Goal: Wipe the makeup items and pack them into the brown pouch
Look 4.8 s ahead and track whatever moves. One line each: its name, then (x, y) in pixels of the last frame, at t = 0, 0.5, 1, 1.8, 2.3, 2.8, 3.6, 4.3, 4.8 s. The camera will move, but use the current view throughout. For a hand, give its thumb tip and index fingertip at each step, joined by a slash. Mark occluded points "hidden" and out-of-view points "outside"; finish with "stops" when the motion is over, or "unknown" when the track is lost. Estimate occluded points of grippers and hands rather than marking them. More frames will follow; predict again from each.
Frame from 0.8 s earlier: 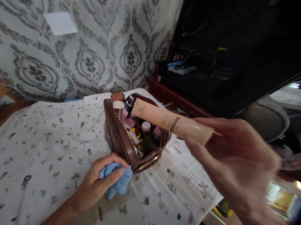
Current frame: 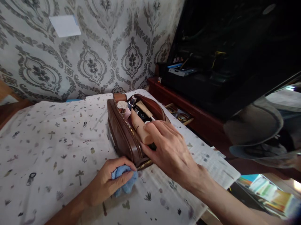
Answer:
peach cosmetic tube: (141, 128) (139, 131) (139, 132) (143, 140) (143, 140) (143, 140) (142, 141) (139, 132) (185, 132)
light blue cloth: (125, 179) (125, 180) (125, 180) (102, 159) (120, 219) (139, 129) (105, 142) (111, 156) (169, 156)
left hand: (133, 171)/(134, 174) (134, 170)/(135, 173) (133, 172)/(135, 173) (107, 141)/(103, 139) outside/(181, 202) (137, 156)/(136, 139) (97, 141)/(101, 130) (106, 157)/(109, 143) (153, 169)/(162, 130)
right hand: (149, 138)/(147, 142) (149, 143)/(146, 147) (148, 143)/(149, 146) (213, 125)/(178, 134) outside (138, 133)/(141, 134) (142, 150)/(136, 137) (140, 137)/(131, 127) (178, 142)/(162, 121)

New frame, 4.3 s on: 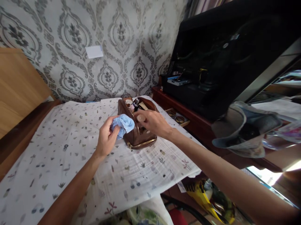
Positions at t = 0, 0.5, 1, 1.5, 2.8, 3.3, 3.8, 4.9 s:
peach cosmetic tube: (140, 118) (157, 106) (167, 101) (133, 124) hidden hidden (138, 116) (139, 120)
light blue cloth: (123, 125) (147, 111) (119, 114) (126, 124) (107, 124) (109, 126) (111, 127) (129, 105)
left hand: (120, 124)/(122, 119) (141, 115)/(145, 102) (120, 111)/(122, 112) (122, 115)/(130, 116) (110, 119)/(109, 118) (111, 120)/(109, 120) (112, 122)/(111, 121) (130, 107)/(130, 103)
right hand: (140, 121)/(135, 116) (154, 112)/(148, 103) (207, 102)/(197, 102) (144, 146)/(147, 145) unknown

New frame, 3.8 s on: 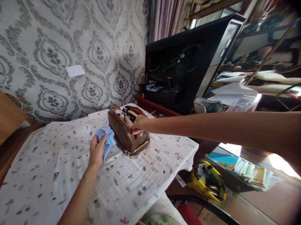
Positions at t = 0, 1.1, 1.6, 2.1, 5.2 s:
light blue cloth: (107, 139) (119, 115) (117, 116) (116, 121) (108, 147)
brown leather makeup pouch: (128, 133) (133, 131) (134, 132) (143, 123) (133, 132)
left hand: (108, 133)/(106, 133) (121, 117)/(120, 113) (121, 118)/(119, 117) (120, 122)/(125, 120) unknown
right hand: (126, 116)/(128, 114) (131, 106)/(128, 113) (129, 113)/(128, 111) (128, 128)/(125, 115) (121, 103)/(122, 101)

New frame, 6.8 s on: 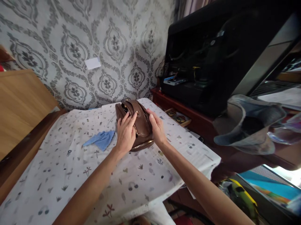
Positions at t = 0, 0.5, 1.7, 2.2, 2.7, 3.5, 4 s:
left hand: (131, 126)/(138, 112) (128, 121)/(133, 113) (118, 100)/(117, 107) (121, 102)/(120, 103) (120, 97)/(118, 97) (130, 95)/(128, 95) (132, 92)/(129, 93)
right hand: (149, 114)/(144, 110) (135, 128)/(142, 115) (133, 131)/(136, 117) (133, 131)/(137, 118) (133, 131)/(137, 119) (138, 127)/(147, 112) (137, 127)/(143, 113)

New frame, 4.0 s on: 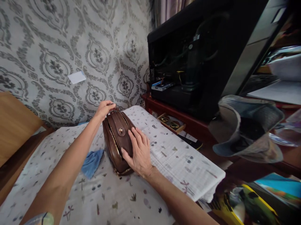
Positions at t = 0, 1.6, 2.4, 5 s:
left hand: (117, 105)/(114, 106) (120, 110)/(116, 110) (119, 110)/(117, 112) (108, 117)/(106, 120)
right hand: (123, 147)/(128, 130) (125, 147)/(126, 135) (124, 147)/(124, 137) (123, 151)/(122, 140)

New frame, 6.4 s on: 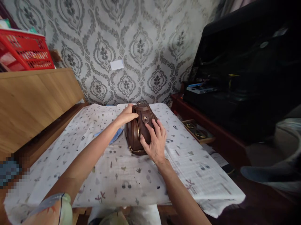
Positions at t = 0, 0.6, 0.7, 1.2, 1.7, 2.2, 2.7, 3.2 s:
left hand: (136, 116)/(136, 108) (136, 114)/(136, 105) (140, 113)/(139, 101) (150, 101)/(147, 108) (141, 107)/(140, 103) (134, 107)/(131, 110) (137, 114)/(132, 116) (149, 111)/(150, 109)
right hand: (142, 134)/(145, 124) (141, 135)/(143, 126) (141, 135)/(144, 126) (142, 135)/(144, 125) (140, 135)/(144, 125) (140, 136)/(143, 125) (139, 136)/(143, 125) (153, 129)/(156, 119)

